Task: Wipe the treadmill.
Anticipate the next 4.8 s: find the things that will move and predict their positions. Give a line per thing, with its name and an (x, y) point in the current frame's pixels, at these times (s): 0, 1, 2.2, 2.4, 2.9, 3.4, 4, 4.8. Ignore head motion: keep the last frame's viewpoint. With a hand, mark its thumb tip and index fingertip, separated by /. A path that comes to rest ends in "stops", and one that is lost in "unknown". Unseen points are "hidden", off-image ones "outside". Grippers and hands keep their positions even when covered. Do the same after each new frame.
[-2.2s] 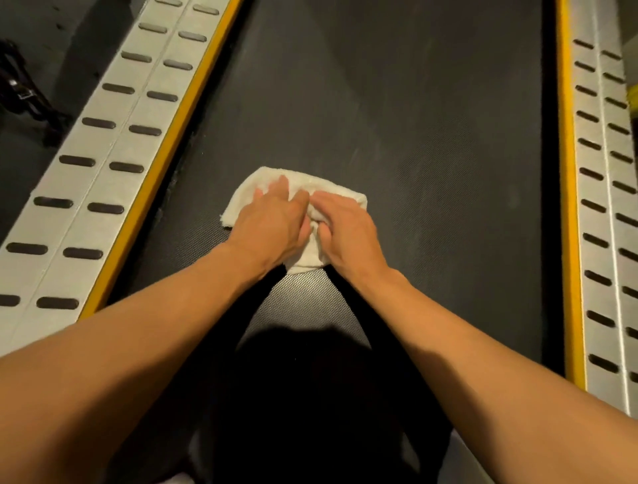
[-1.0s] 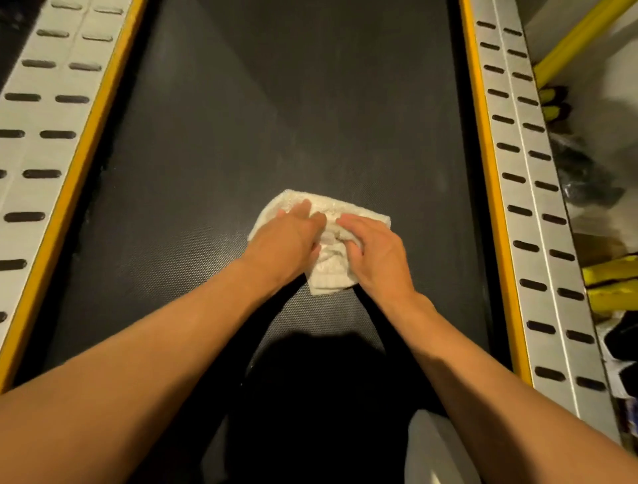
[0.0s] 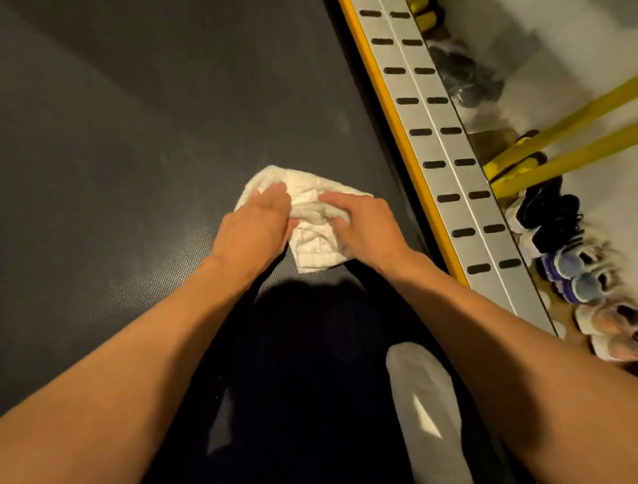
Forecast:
white cleaning cloth: (305, 212) (345, 223) (350, 265) (340, 291) (310, 302) (260, 312) (184, 345) (138, 369)
left hand: (297, 216)/(283, 204) (349, 232)/(340, 202) (349, 293)/(339, 250) (329, 322)/(327, 274) (299, 333)/(296, 285) (250, 343)/(238, 296) (162, 372)/(154, 331) (114, 398)/(103, 361)
right hand: (335, 216)/(322, 195) (375, 230)/(360, 207) (381, 258)/(366, 235) (372, 300)/(360, 272) (344, 300)/(327, 273) (296, 307)/(273, 279) (230, 338)/(196, 316) (186, 356)/(149, 338)

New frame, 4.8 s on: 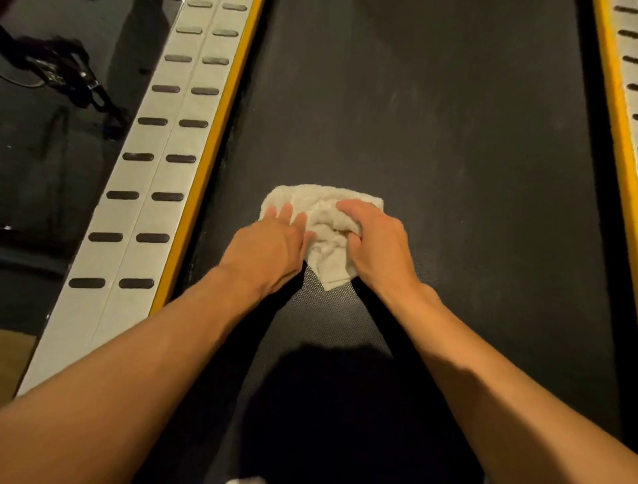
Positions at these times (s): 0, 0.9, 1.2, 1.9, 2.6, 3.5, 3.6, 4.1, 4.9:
white cleaning cloth: (323, 226) (257, 245) (261, 262) (271, 287) (365, 291) (438, 309) (442, 320) (476, 347) (528, 372)
left hand: (309, 230)/(303, 209) (234, 247)/(223, 248) (242, 250)/(223, 250) (256, 278)/(245, 268) (346, 281)/(335, 269) (424, 281)/(413, 273) (425, 290)/(416, 279) (466, 315)/(458, 306) (507, 371)/(499, 345)
right hand: (355, 236)/(338, 209) (287, 254)/(263, 235) (298, 270)/(276, 245) (301, 293)/(286, 278) (386, 286)/(368, 272) (462, 317)/(451, 294) (462, 329)/(453, 305) (509, 359)/(498, 332) (525, 391)/(527, 364)

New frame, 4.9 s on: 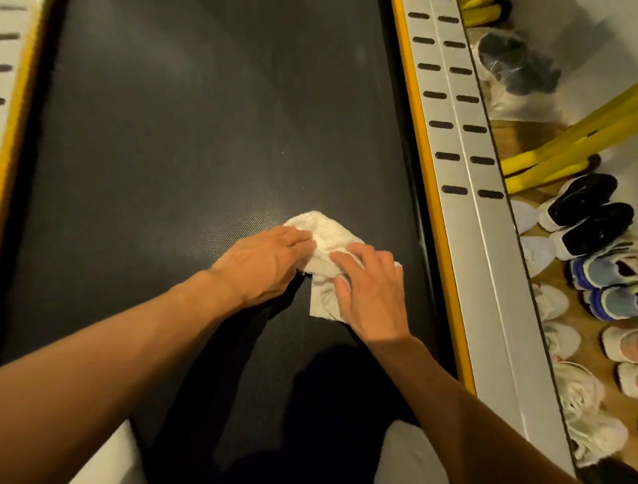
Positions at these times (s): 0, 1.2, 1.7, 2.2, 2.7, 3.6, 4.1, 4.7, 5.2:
white cleaning cloth: (336, 261) (362, 247) (358, 250) (379, 246) (359, 268) (315, 288) (304, 326) (300, 326) (267, 316)
left hand: (305, 261)/(311, 246) (322, 271)/(340, 242) (246, 307)/(243, 273) (219, 333)/(203, 294) (220, 333)/(203, 292) (219, 333)/(199, 292) (218, 333)/(196, 291) (219, 335)/(196, 293) (115, 371)/(90, 330)
right hand: (343, 280)/(340, 258) (358, 255)/(372, 241) (361, 262)/(369, 244) (376, 249)/(388, 229) (347, 266)/(364, 243) (305, 303)/(307, 276) (297, 332)/(305, 312) (298, 328)/(310, 314) (259, 316)/(263, 296)

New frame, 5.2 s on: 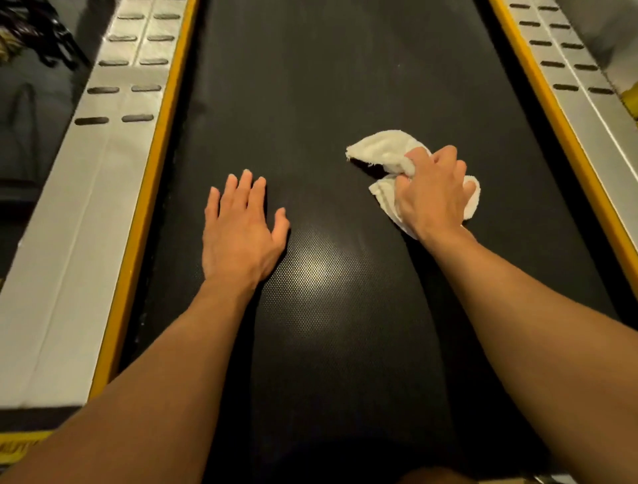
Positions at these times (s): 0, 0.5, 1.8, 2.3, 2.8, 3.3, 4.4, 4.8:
white cleaning cloth: (409, 180) (356, 169) (297, 182) (252, 186) (242, 211) (226, 273) (260, 255) (311, 262)
left hand: (280, 209)/(255, 177) (280, 208)/(254, 176) (152, 222)/(123, 183) (121, 219)/(110, 185) (118, 218)/(112, 186) (119, 219)/(110, 187) (131, 217)/(111, 189) (164, 243)/(153, 205)
right hand: (405, 175)/(404, 162) (351, 163)/(346, 153) (293, 183)/(291, 170) (250, 196)/(250, 178) (216, 227)/(234, 204) (210, 299)/(191, 266) (231, 277)/(222, 254) (276, 281)/(277, 255)

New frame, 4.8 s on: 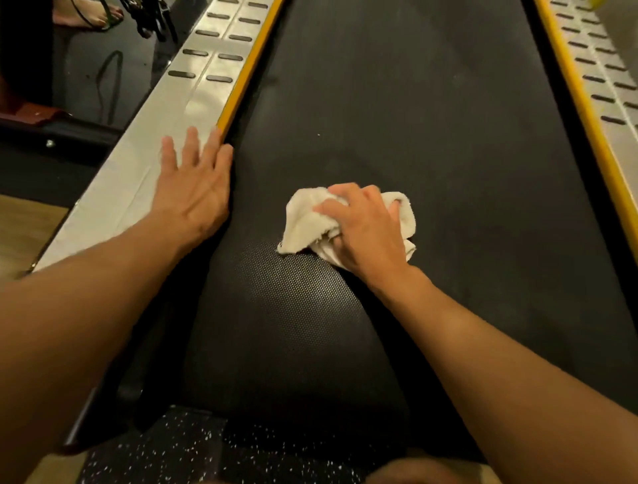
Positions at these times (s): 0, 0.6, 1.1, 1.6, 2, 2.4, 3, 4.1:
white cleaning cloth: (347, 226) (405, 231) (456, 246) (523, 262) (535, 270) (559, 276) (566, 265) (566, 314)
left hand: (222, 182)/(220, 149) (315, 204)/(309, 175) (319, 202)/(312, 172) (321, 201)/(314, 173) (323, 201)/(315, 172) (324, 204)/(316, 174) (341, 220)/(336, 190) (350, 229)/(343, 201)
right hand: (312, 235)/(317, 213) (372, 242)/(378, 221) (443, 250)/(429, 231) (506, 252)/(490, 233) (520, 258)/(506, 240) (544, 266)/(530, 245) (548, 268)/(555, 245) (548, 307)/(548, 282)

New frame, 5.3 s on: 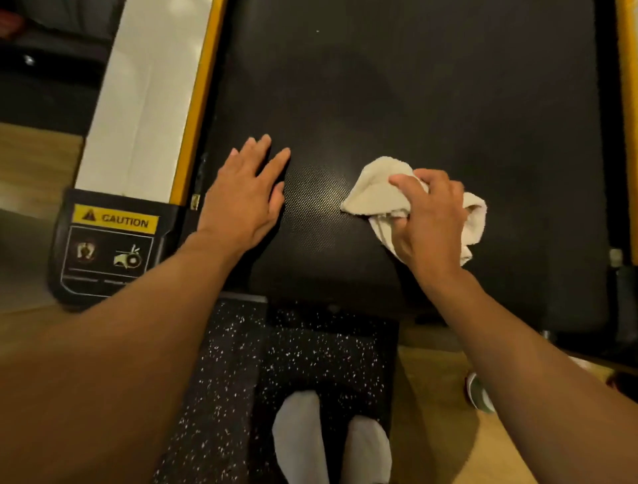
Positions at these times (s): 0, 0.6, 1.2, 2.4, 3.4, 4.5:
white cleaning cloth: (411, 208) (334, 217) (286, 236) (264, 281) (313, 311) (369, 305)
left hand: (277, 185)/(280, 152) (190, 201)/(171, 155) (166, 203)/(167, 153) (200, 268)/(206, 231) (209, 279)/(214, 229) (221, 274)/(209, 240)
right hand: (403, 217)/(398, 179) (329, 229)/(315, 194) (262, 238)/(257, 212) (261, 297)/(234, 282) (302, 341)/(278, 326) (349, 320)/(333, 311)

